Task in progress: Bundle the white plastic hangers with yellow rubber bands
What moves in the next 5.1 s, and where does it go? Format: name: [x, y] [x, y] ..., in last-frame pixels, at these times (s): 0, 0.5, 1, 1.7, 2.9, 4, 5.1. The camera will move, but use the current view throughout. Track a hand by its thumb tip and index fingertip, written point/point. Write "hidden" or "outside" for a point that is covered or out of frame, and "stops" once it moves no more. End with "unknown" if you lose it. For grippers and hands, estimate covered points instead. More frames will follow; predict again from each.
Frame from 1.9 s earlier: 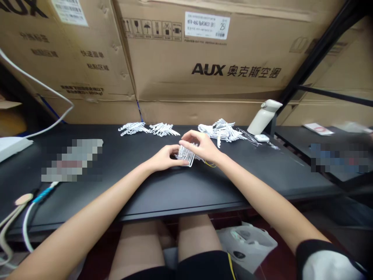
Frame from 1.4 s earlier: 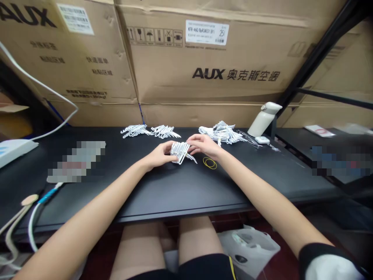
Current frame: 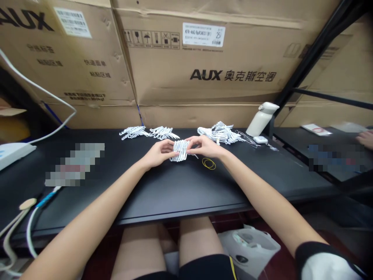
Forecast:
right hand: [186, 153]/[188, 153] [181, 155]/[182, 153] [181, 155]/[182, 156] [184, 147]/[184, 148] [177, 149]/[185, 143] [179, 144]/[190, 143] [184, 148]/[183, 149]

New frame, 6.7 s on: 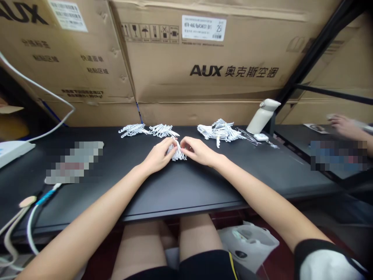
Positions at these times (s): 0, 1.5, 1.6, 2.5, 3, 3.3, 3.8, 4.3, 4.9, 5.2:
stack of white plastic hangers: [178, 152] [178, 153] [178, 153] [179, 146] [183, 132] [214, 111] [207, 117] [202, 125] stops
left hand: [177, 149]/[177, 150] [168, 150]/[179, 141] [169, 150]/[178, 141] [173, 152]/[174, 138] [171, 142]/[173, 137] [167, 137]/[171, 137] [169, 138]/[170, 137] [173, 142]/[174, 141] [156, 134]/[156, 137] [158, 136]/[158, 139]
right hand: [182, 150]/[182, 151] [186, 144]/[183, 143] [186, 144]/[183, 143] [184, 151]/[178, 142] [187, 131]/[189, 130] [215, 115]/[218, 115] [212, 120]/[210, 113] [208, 125]/[207, 122] [158, 141]/[155, 127] [159, 142]/[153, 129]

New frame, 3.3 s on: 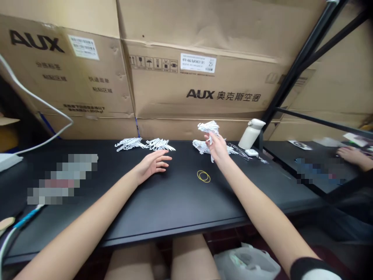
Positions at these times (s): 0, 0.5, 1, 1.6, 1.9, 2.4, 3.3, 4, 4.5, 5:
stack of white plastic hangers: [209, 129] [202, 133] [198, 140] stops
loose pile of white plastic hangers: [159, 145] [159, 145] [159, 145] [157, 146] [157, 146] [157, 151] [158, 150] [160, 151] [161, 152] [162, 152]
left hand: [165, 153]/[168, 152] [166, 153]/[167, 152] [170, 158]/[170, 156] [154, 149]/[153, 151] [156, 150]/[156, 154] [149, 149]/[148, 149] [156, 154]/[146, 143] [152, 154]/[150, 146] [152, 154]/[152, 149] [163, 160]/[164, 148]
right hand: [209, 132]/[212, 132] [207, 136]/[205, 129] [204, 141]/[202, 137] [155, 155]/[153, 142] [155, 156]/[151, 143] [163, 151]/[162, 145] [181, 157]/[181, 155] [185, 158]/[184, 156] stops

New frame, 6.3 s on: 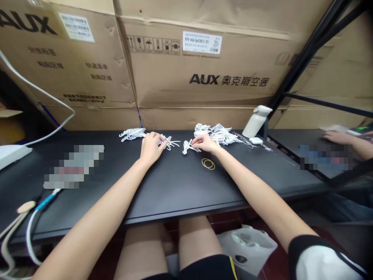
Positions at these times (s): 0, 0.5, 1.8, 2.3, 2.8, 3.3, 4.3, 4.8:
small bunch of white plastic hangers: [189, 146] [183, 144] [180, 142] [173, 143] [160, 137] [162, 138] [169, 144] [173, 148]
left hand: [167, 141]/[164, 143] [172, 145]/[170, 137] [175, 143]/[176, 138] [176, 141]/[173, 141] [163, 133]/[162, 136] [166, 135]/[165, 137] [174, 144]/[171, 143] [177, 148]/[174, 146]
right hand: [192, 147]/[191, 146] [186, 143]/[186, 144] [183, 141]/[183, 143] [181, 145]/[181, 146] [186, 148]/[187, 151] [188, 148]/[188, 150] [194, 139]/[192, 141] [181, 149]/[180, 151]

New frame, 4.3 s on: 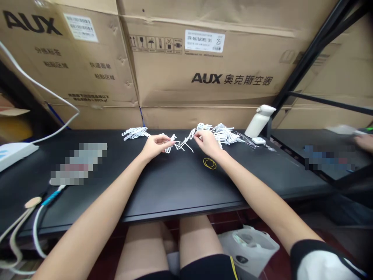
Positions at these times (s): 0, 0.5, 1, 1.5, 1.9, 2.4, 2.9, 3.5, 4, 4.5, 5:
small bunch of white plastic hangers: [171, 143] [174, 147] [174, 150] [174, 150] [175, 149] [174, 148] [173, 148] [173, 147] [173, 147] [173, 146] [168, 141]
left hand: [175, 143]/[173, 142] [178, 147]/[176, 145] [178, 148]/[177, 147] [179, 148]/[177, 146] [179, 151]/[179, 145] [179, 145]/[179, 145] [179, 142]/[178, 144] [178, 141]/[178, 142] [179, 142]/[176, 139] [178, 143]/[177, 142] [172, 136]/[169, 136]
right hand: [195, 138]/[194, 140] [183, 148]/[182, 150] [181, 152]/[180, 153] [182, 151]/[180, 153] [183, 150]/[181, 152] [182, 148]/[182, 150] [181, 149]/[180, 150] [182, 148]/[181, 150] [181, 148]/[180, 149] [181, 146]/[182, 147] [190, 148]/[188, 147]

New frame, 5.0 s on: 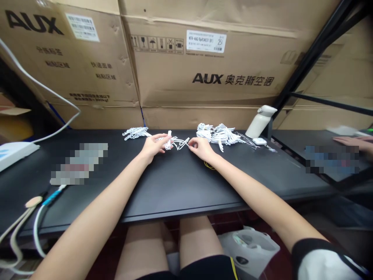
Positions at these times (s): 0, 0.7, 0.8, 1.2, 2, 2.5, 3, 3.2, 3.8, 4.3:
small bunch of white plastic hangers: [168, 141] [172, 144] [172, 143] [173, 146] [174, 147] [171, 139] [157, 131] [156, 130] [170, 139] [172, 142]
single white plastic hanger: hidden hidden hidden hidden hidden hidden [177, 142] [177, 142] [188, 137] [181, 135]
left hand: [172, 136]/[169, 136] [177, 141]/[174, 139] [177, 142]/[175, 140] [178, 145]/[176, 141] [178, 145]/[179, 146] [174, 141]/[174, 138] [161, 128]/[159, 128] [161, 129]/[158, 128] [174, 139]/[174, 138] [175, 143]/[176, 139]
right hand: [191, 148]/[188, 147] [189, 142]/[188, 143] [187, 144]/[186, 145] [183, 148]/[183, 149] [181, 150]/[182, 152] [182, 144]/[181, 143] [176, 157]/[174, 153] [183, 153]/[180, 154] [199, 139]/[196, 140] [191, 136]/[191, 137]

